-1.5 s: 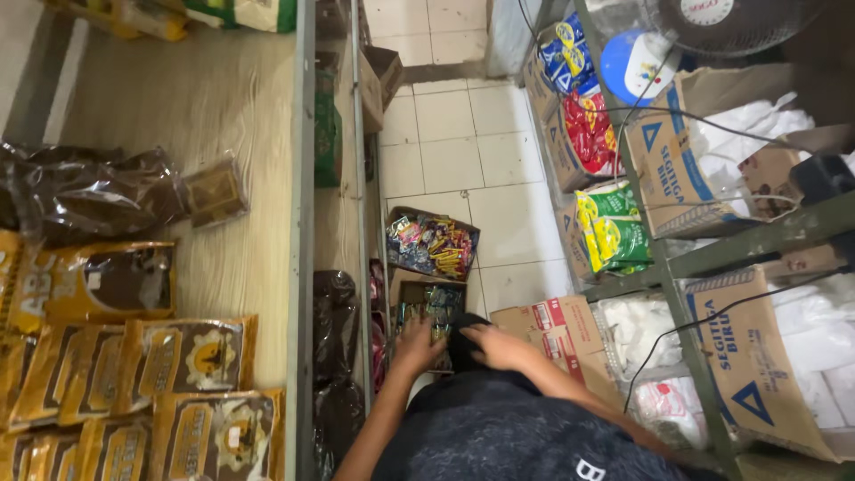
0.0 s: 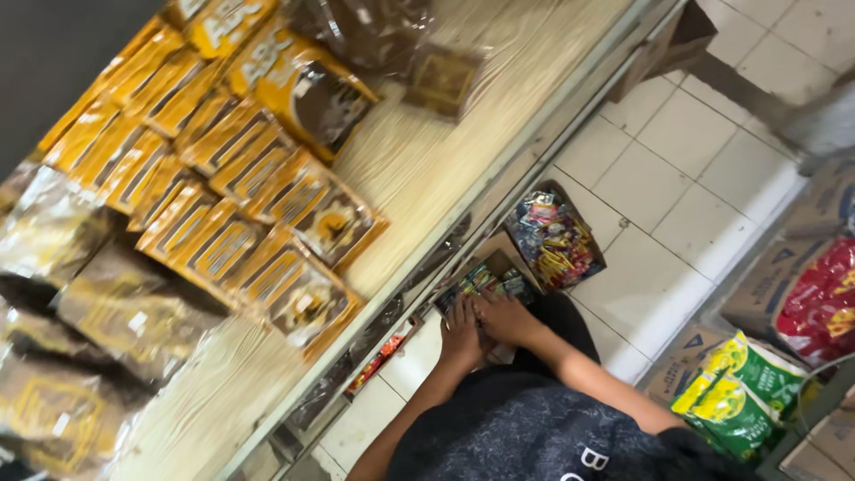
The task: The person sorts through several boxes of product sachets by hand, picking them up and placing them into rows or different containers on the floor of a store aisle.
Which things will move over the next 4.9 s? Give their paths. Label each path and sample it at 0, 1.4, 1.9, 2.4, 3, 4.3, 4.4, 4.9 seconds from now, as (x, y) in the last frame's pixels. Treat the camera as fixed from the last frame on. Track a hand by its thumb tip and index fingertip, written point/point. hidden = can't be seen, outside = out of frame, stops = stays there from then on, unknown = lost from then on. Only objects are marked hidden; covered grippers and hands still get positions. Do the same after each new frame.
small stack of blue Molto sachets: hidden hidden hidden hidden (501, 315) (497, 313) (496, 312) (458, 370)
left hand: (496, 344)/(467, 299) (473, 357)/(453, 322) (463, 364)/(456, 346) (476, 354)/(465, 326) (478, 387)/(460, 364) (417, 353)/(392, 350) (416, 353)/(391, 351) (460, 374)/(455, 356)
right hand: (483, 324)/(474, 295) (462, 315)/(453, 292) (461, 304)/(453, 285) (465, 305)/(454, 285) (482, 314)/(473, 295) (485, 307)/(482, 294) (485, 303)/(483, 291) (467, 367)/(463, 356)

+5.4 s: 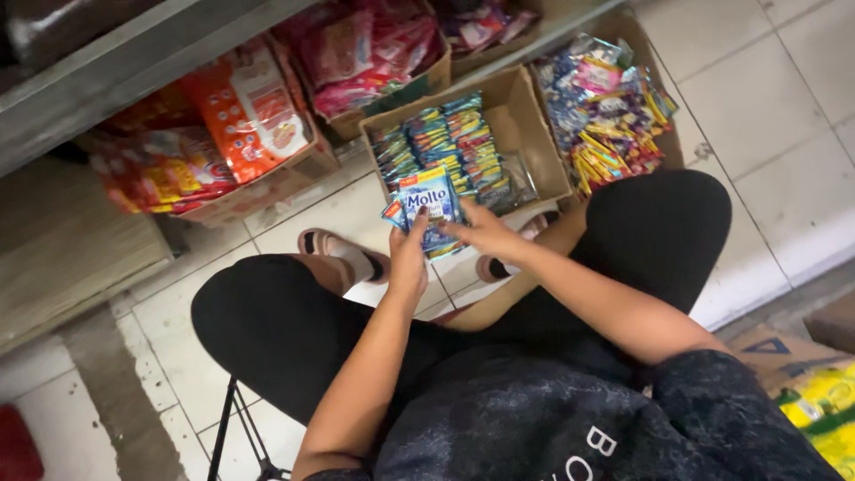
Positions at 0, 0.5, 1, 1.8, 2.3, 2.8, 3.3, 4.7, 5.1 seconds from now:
small stack of blue Molto sachets: (427, 210) (441, 226) (450, 221) (459, 229) (446, 207) (422, 196) (456, 191) (451, 244) (452, 236)
left hand: (425, 216)/(424, 203) (425, 198)/(415, 177) (418, 195)/(429, 187) (424, 198)/(441, 193) (418, 182)/(436, 171) (399, 174)/(411, 160) (429, 180)/(433, 167) (420, 194)/(421, 200) (437, 211)/(425, 196)
right hand: (443, 230)/(442, 208) (446, 244)/(438, 228) (509, 162)/(508, 156) (514, 171)/(515, 171) (465, 194)/(464, 182) (439, 245)/(437, 221) (493, 163)/(497, 158) (450, 252)/(440, 236) (447, 247)/(446, 217)

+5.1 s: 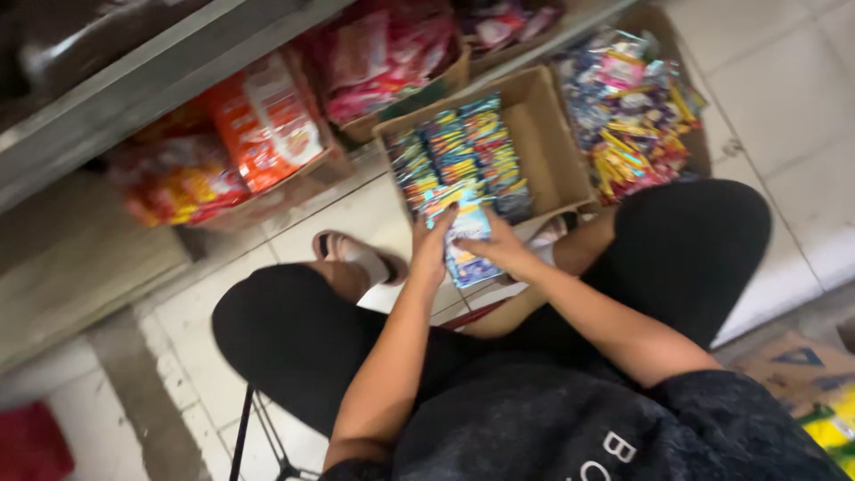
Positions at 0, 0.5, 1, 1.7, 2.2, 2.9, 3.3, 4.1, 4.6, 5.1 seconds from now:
small stack of blue Molto sachets: (465, 237) (450, 217) (466, 214) (484, 225) (502, 270) (526, 140) (517, 123) (525, 122) stops
left hand: (449, 211)/(437, 196) (440, 211)/(434, 197) (481, 233)/(453, 196) (482, 232)/(479, 215) (505, 252)/(499, 247) (490, 248)/(467, 214) (489, 258)/(465, 216) stops
right hand: (460, 247)/(459, 217) (474, 216)/(460, 209) (490, 217)/(478, 201) (498, 231)/(490, 194) (518, 263)/(505, 245) (539, 133)/(538, 131) (523, 121)/(521, 121) (513, 155)/(519, 141) (521, 138)/(518, 145) (516, 130)/(517, 140)

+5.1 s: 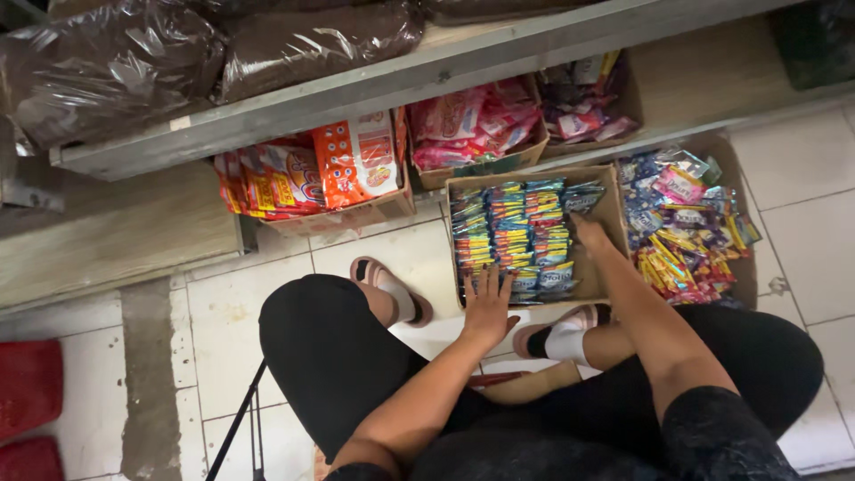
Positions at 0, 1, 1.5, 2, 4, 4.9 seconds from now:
left hand: (518, 319)/(507, 272) (526, 331)/(512, 281) (526, 328)/(517, 282) (531, 332)/(521, 280) (612, 254)/(609, 216) (621, 285)/(626, 234)
right hand: (568, 207)/(567, 215) (562, 284)/(568, 256) (648, 291)/(673, 276) (611, 304)/(655, 277) unknown

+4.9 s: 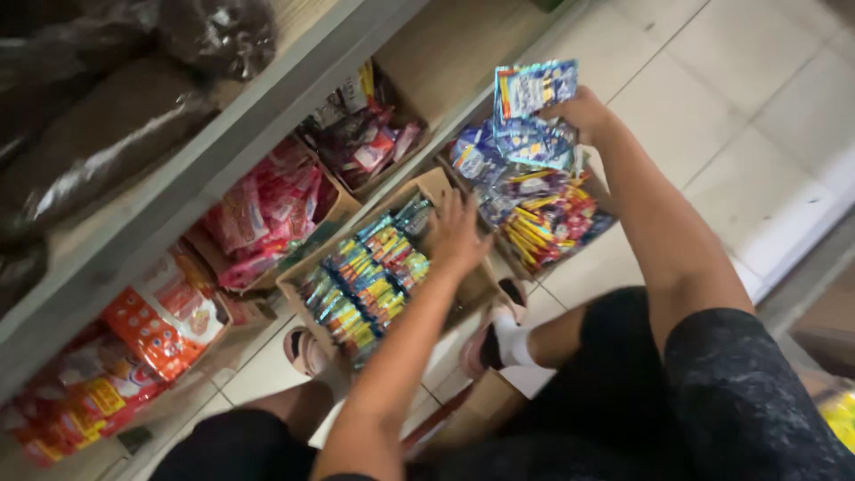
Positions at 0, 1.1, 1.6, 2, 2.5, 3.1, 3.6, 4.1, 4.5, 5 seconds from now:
loose bunch of blue Molto sachets: (534, 114) (328, 289) (305, 291) (317, 295) (305, 309) (304, 293) (309, 293) (360, 302) (366, 292) (358, 307)
green sachet strip: hidden (365, 311) (363, 330) (470, 244) stops
left hand: (494, 233)/(471, 188) (319, 300)/(324, 296) (299, 306)/(298, 300) (306, 305)/(309, 301) (300, 311)/(303, 298) (283, 318)/(287, 304) (290, 318)/(296, 305) (353, 305)/(358, 299) (340, 308)/(339, 298) (333, 320)/(338, 307)
right hand: (543, 117)/(537, 102) (366, 245)/(367, 246) (378, 286)/(379, 273) (395, 262)/(389, 249) (357, 314)/(326, 315) (415, 292)/(414, 276) (432, 225)/(427, 203) (384, 321)/(382, 294) (404, 263)/(395, 254) (386, 280)/(369, 274)

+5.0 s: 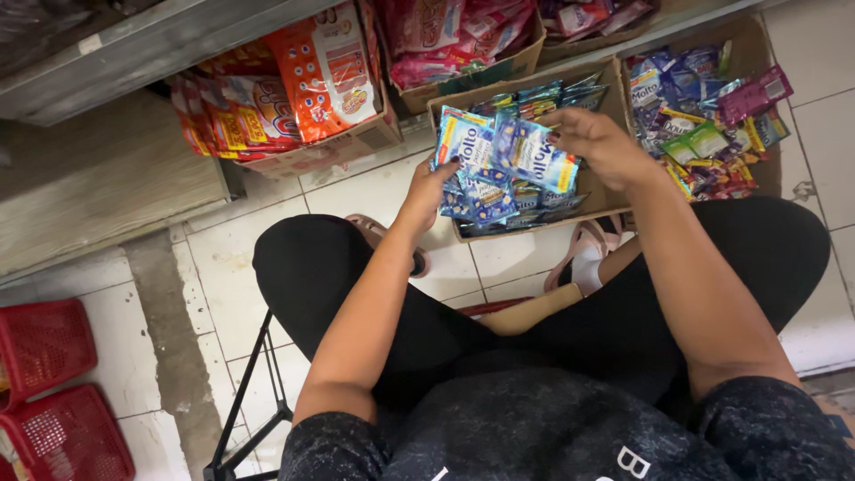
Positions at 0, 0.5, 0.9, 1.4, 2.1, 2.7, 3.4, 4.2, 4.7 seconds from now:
loose bunch of blue Molto sachets: (494, 163) (497, 197) (495, 189) (496, 156) (491, 138) (516, 126) (533, 142) (498, 142) (490, 147)
left hand: (456, 165)/(462, 157) (486, 195)/(494, 188) (471, 175)/(480, 174) (454, 155)/(482, 143) (454, 137)/(454, 126) (449, 140)/(473, 132) (468, 143)/(514, 153) (444, 140)/(462, 133) (497, 167)/(491, 137)
right hand: (552, 146)/(537, 131) (530, 207)/(520, 195) (498, 180)/(514, 132) (515, 150)/(521, 130) (549, 141)/(546, 118) (569, 134)/(571, 106) (575, 128)/(575, 99) (544, 137)/(536, 121) (520, 160)/(515, 139)

